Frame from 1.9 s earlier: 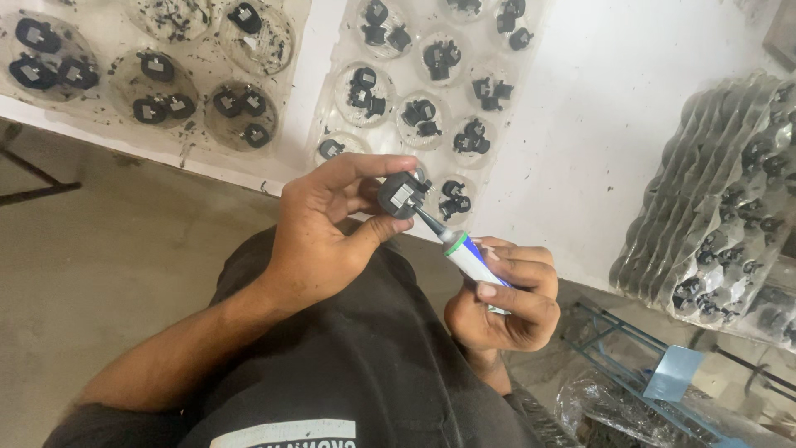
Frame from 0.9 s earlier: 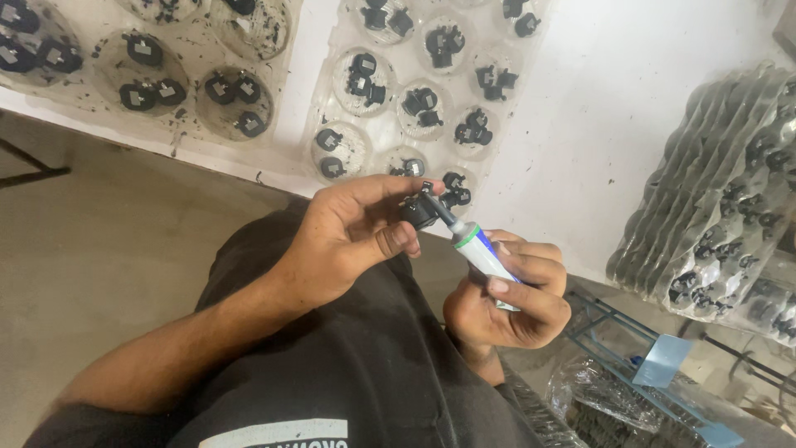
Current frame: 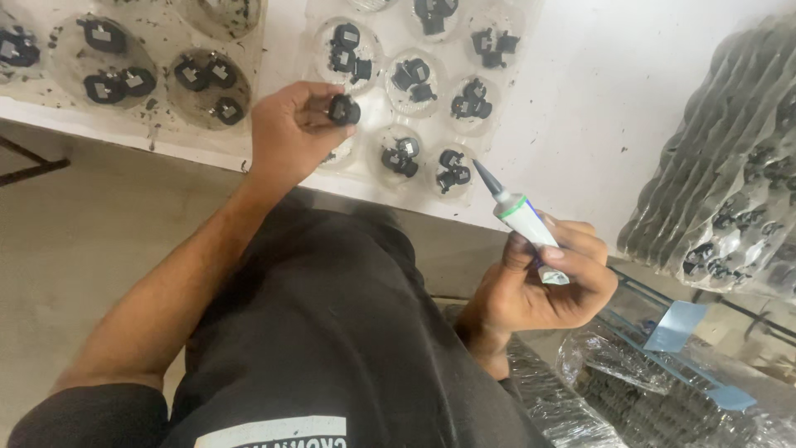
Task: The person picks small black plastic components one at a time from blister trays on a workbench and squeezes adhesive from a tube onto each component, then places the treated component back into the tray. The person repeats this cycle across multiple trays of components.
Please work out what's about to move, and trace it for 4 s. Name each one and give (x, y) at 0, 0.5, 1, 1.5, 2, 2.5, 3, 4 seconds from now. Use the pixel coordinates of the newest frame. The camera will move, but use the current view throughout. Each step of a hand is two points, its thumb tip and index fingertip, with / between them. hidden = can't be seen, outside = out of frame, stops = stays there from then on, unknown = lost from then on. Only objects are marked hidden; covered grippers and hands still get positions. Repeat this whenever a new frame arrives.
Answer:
white adhesive tube with nozzle: (524, 221) (526, 235) (525, 232) (536, 219) (521, 239) (497, 259) (483, 260) (490, 248)
small black plastic component: (343, 111) (345, 143) stops
small black plastic component: (346, 37) (346, 37) (346, 46) (350, 42) (435, 191) (420, 211) (400, 220) (402, 221)
left hand: (354, 128)/(346, 92) (344, 144)/(345, 123) (322, 44)/(339, 42) (345, 65)/(335, 39) (432, 206)/(444, 146) (411, 203)/(431, 146) (410, 215)/(424, 152) (414, 219)/(429, 165)
right hand: (521, 231)/(555, 255) (527, 238)/(556, 264) (525, 237)/(555, 259) (530, 230)/(562, 247) (515, 250)/(559, 268) (495, 250)/(527, 288) (483, 253)/(507, 290) (492, 246)/(513, 281)

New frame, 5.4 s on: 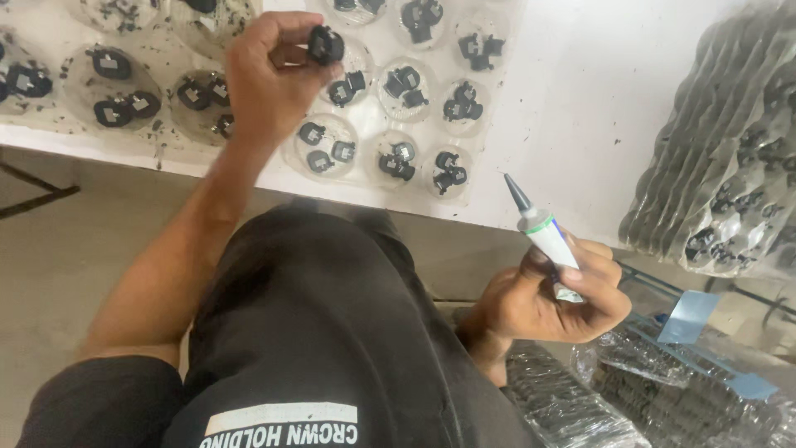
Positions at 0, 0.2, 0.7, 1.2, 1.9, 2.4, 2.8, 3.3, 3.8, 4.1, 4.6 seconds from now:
white adhesive tube with nozzle: (547, 240) (535, 255) (556, 255) (603, 246) (623, 237) (641, 262) (631, 263) (628, 265) (665, 272) (648, 267) (640, 267)
small black plastic component: (341, 92) (341, 92) (341, 92) (334, 84) (621, 231) (745, 291) (735, 290) (729, 290) (720, 290) (718, 291) (726, 300)
left hand: (343, 68)/(327, 26) (316, 67)/(316, 39) (317, 68)/(320, 46) (331, 92)/(307, 80) (515, 202)/(519, 155) (585, 237)/(614, 195) (579, 242)/(609, 200) (579, 242)/(602, 198) (596, 255)/(601, 210) (597, 257)/(599, 215) (583, 251)/(591, 219)
right hand: (541, 244)/(571, 273) (531, 259)/(561, 288) (554, 259)/(583, 288) (601, 253)/(630, 273) (627, 246)/(657, 248) (636, 258)/(672, 284) (632, 262)/(662, 288) (630, 266)/(659, 288) (656, 274)/(688, 294) (644, 264)/(675, 290) (637, 263)/(670, 289)

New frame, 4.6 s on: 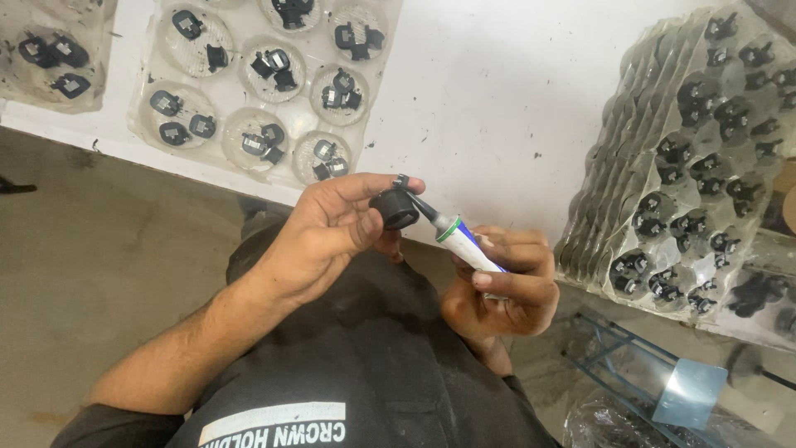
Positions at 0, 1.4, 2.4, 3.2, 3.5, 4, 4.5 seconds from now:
white adhesive tube with nozzle: (464, 245) (490, 214) (475, 194) (448, 202) (438, 209) (439, 217) (436, 220)
small black plastic component: (394, 208) (189, 54) (179, 53) stops
small black plastic component: (216, 57) (216, 57) (263, 90) (362, 158) (364, 162) stops
left hand: (377, 212)/(406, 185) (207, 72)/(183, 51) (271, 102)/(261, 82) (362, 181)/(367, 133) (367, 190)/(372, 138) (365, 197)/(372, 147) (364, 198)/(366, 146)
right hand: (468, 244)/(490, 271) (486, 218)/(519, 231) (473, 200)/(497, 205) (444, 207)/(474, 217) (436, 207)/(464, 229) (442, 219)/(461, 237) (442, 219)/(460, 239)

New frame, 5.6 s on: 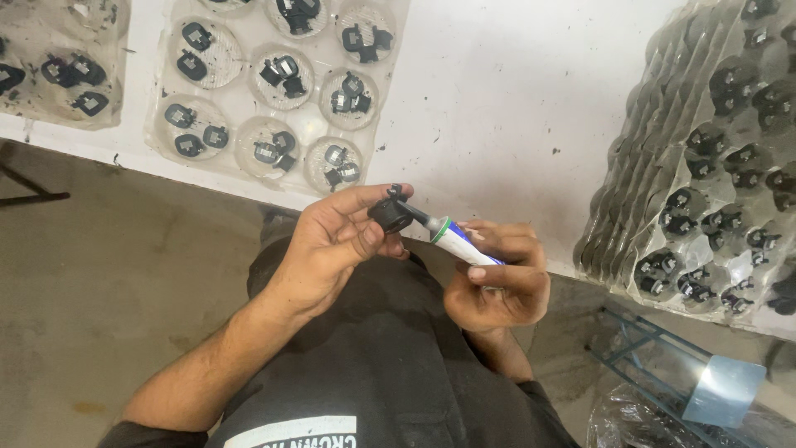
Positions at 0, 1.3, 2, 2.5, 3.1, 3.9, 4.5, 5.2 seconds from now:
white adhesive tube with nozzle: (460, 243) (445, 232) (354, 225) (351, 218) (326, 241) (335, 238) (327, 231) (337, 220)
small black plastic component: (391, 214) (229, 58) stops
small black plastic component: (266, 153) (266, 153) (253, 145) (237, 135) (201, 145) (192, 139) (211, 141) (216, 147)
left hand: (376, 228)/(398, 191) (239, 72)/(235, 46) (299, 177)/(289, 152) (259, 169)/(257, 104) (241, 187)/(241, 119) (246, 186)/(248, 119) (260, 189)/(269, 126) (258, 190)/(288, 146)
right hand: (465, 248)/(483, 263) (440, 232)/(470, 254) (353, 231)/(377, 257) (344, 225)/(376, 245) (336, 239)/(338, 274) (345, 236)/(345, 270) (334, 229)/(338, 263) (341, 218)/(344, 252)

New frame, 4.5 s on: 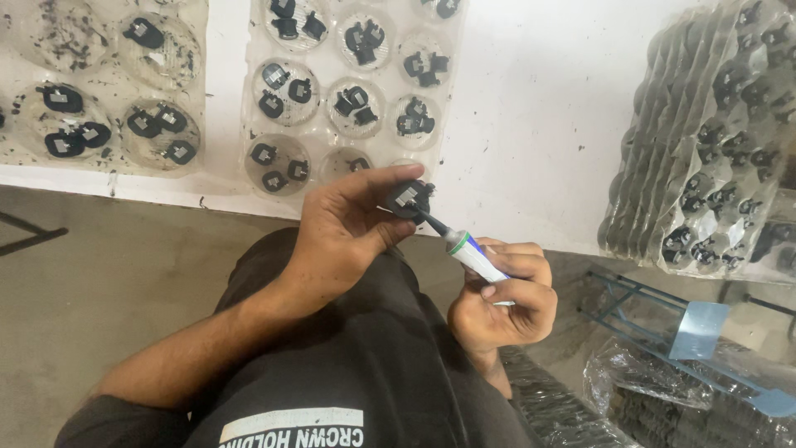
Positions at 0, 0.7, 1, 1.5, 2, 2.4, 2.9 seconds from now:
white adhesive tube with nozzle: (473, 256) (480, 246) (480, 242) (496, 226) (516, 230) (518, 233) (576, 305)
small black plastic component: (408, 199) (423, 206) (420, 200) (407, 175) (326, 176) stops
left hand: (409, 227)/(421, 173) (417, 229)/(432, 187) (413, 222)/(430, 184) (390, 195)/(394, 159) (322, 186)/(321, 169) (365, 206)/(374, 187) (453, 259)/(462, 248)
right hand: (474, 253)/(494, 284) (479, 243)/(500, 274) (477, 239)/(499, 270) (497, 227)/(521, 253) (511, 230)/(539, 257) (512, 235)/(543, 261) (569, 307)/(591, 330)

